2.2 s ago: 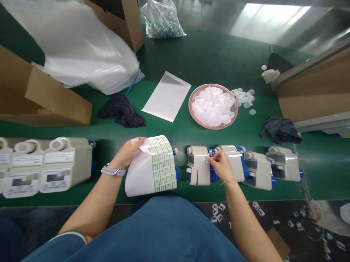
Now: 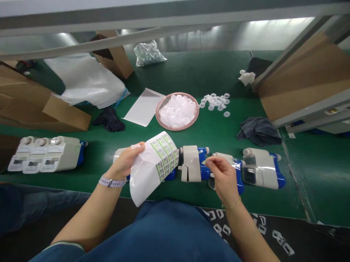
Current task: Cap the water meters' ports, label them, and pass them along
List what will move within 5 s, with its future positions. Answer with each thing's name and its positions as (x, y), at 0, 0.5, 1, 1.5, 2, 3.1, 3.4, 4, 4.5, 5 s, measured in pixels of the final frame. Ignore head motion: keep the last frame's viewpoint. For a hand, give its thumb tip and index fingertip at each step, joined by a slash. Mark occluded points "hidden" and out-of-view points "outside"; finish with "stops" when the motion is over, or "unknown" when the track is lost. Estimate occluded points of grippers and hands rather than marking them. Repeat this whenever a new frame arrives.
sheet of green labels: (153, 166) (149, 154) (145, 153) (144, 152) (149, 157) (218, 185) (195, 170) (187, 159) stops
small green label: (205, 162) (195, 155) (195, 154) hidden hidden hidden hidden hidden hidden hidden
small green label: hidden hidden hidden hidden hidden (284, 176) (243, 172) (233, 167) (233, 166) hidden
left hand: (147, 147)/(147, 147) (144, 132)/(147, 132) (140, 132)/(142, 133) (141, 131)/(144, 133) (158, 141)/(165, 141) (208, 156)/(216, 156) (186, 144)/(193, 144) (183, 140)/(190, 141) stops
right hand: (206, 162)/(207, 161) (196, 153)/(203, 152) (197, 154)/(201, 152) (197, 153)/(199, 149) (166, 159)/(160, 150) (286, 179)/(290, 178) (248, 170)/(247, 166) (234, 165)/(240, 163) (235, 165)/(240, 163) (235, 165)/(235, 163)

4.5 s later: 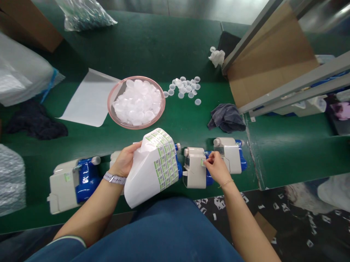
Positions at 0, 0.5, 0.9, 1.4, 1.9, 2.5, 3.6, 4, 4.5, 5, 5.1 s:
sheet of green labels: (152, 167) (154, 165) (158, 165) (159, 170) (181, 164) (182, 161) (184, 153) (222, 142) (240, 152) (229, 116) (225, 108)
small green label: hidden hidden hidden hidden (220, 185) (241, 149) hidden hidden hidden hidden hidden
left hand: (144, 144)/(155, 142) (142, 142)/(153, 142) (134, 158)/(144, 150) (153, 173)/(163, 168) (190, 166)/(201, 167) (192, 152)/(203, 153) (190, 145)/(201, 146) (237, 130)/(243, 134) (282, 128)/(278, 127) (234, 121)/(225, 110) (229, 151)/(220, 142)
right hand: (205, 161)/(209, 158) (205, 161)/(205, 158) (181, 168)/(179, 159) (178, 185)/(175, 174) (225, 184)/(224, 186) (244, 149)/(247, 145) (238, 147)/(241, 136) (294, 178)/(267, 162) (322, 193)/(292, 167) (279, 121)/(266, 114) (261, 116)/(253, 111)

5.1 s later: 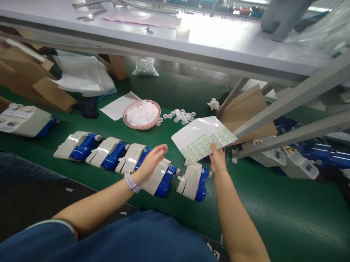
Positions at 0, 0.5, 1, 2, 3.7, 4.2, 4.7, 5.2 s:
sheet of green labels: (203, 138) (177, 142) stops
white and blue water meter: (107, 154) (107, 154) (107, 154) (107, 154) (93, 149) (114, 153) (117, 156) (119, 157)
white and blue water meter: (161, 178) (161, 178) (161, 178) (174, 178) (166, 173) stops
white and blue water meter: (194, 181) (199, 180) (204, 184) (196, 196) (181, 179) stops
left hand: (165, 150)/(168, 145) (197, 197)/(197, 177) (221, 228)/(216, 190) (167, 183)/(164, 176) (87, 157)/(94, 147) (99, 151)/(103, 148) (107, 144)/(113, 149) (113, 156)/(115, 141)
right hand: (212, 143)/(214, 141) (207, 176)/(206, 176) (211, 181)/(210, 179) (199, 187)/(196, 185) (136, 157)/(147, 151) (133, 162)/(144, 156) (134, 161)/(142, 155) (134, 157)/(143, 154)

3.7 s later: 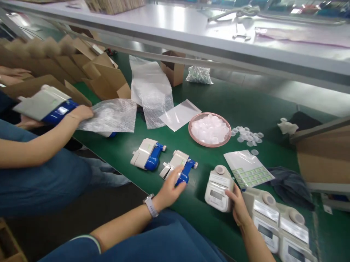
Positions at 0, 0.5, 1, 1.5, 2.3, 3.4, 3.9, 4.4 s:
white and blue water meter: (148, 155) (148, 155) (148, 155) (148, 155) (156, 153) (175, 161) (188, 163) (188, 163)
white and blue water meter: (178, 167) (190, 172) (187, 174) (199, 180) (193, 177) stops
white and blue water meter: (220, 189) (217, 192) (218, 193) (218, 193) (214, 190) stops
white and blue water meter: (262, 215) (262, 215) (262, 215) (262, 215) (262, 215) (262, 215) (255, 212) (246, 209)
white and blue water meter: (294, 234) (294, 234) (294, 234) (294, 234) (294, 234) hidden (288, 237) (259, 222)
left hand: (183, 181)/(182, 167) (182, 169)/(183, 166) (184, 160)/(183, 164) (201, 181)/(196, 161) (155, 145)/(155, 141) (177, 160)/(175, 154) unknown
right hand: (227, 189)/(230, 179) (224, 194)/(224, 183) (225, 193)/(223, 182) (222, 187)/(220, 180) (217, 184)/(218, 179) unknown

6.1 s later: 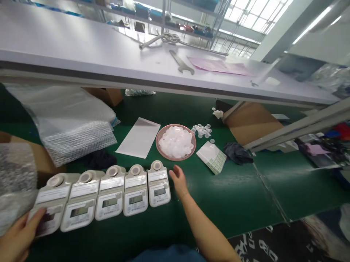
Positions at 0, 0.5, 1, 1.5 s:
sheet of green labels: (212, 156) (207, 149) (210, 146) (210, 146)
white and blue water meter: (79, 199) (97, 195) (97, 195) hidden
dark grey cloth: (238, 153) (238, 153) (233, 152) (231, 217)
right hand: (173, 171)/(177, 166) (218, 155)/(218, 154) (238, 160)/(237, 152) (240, 224)/(229, 208)

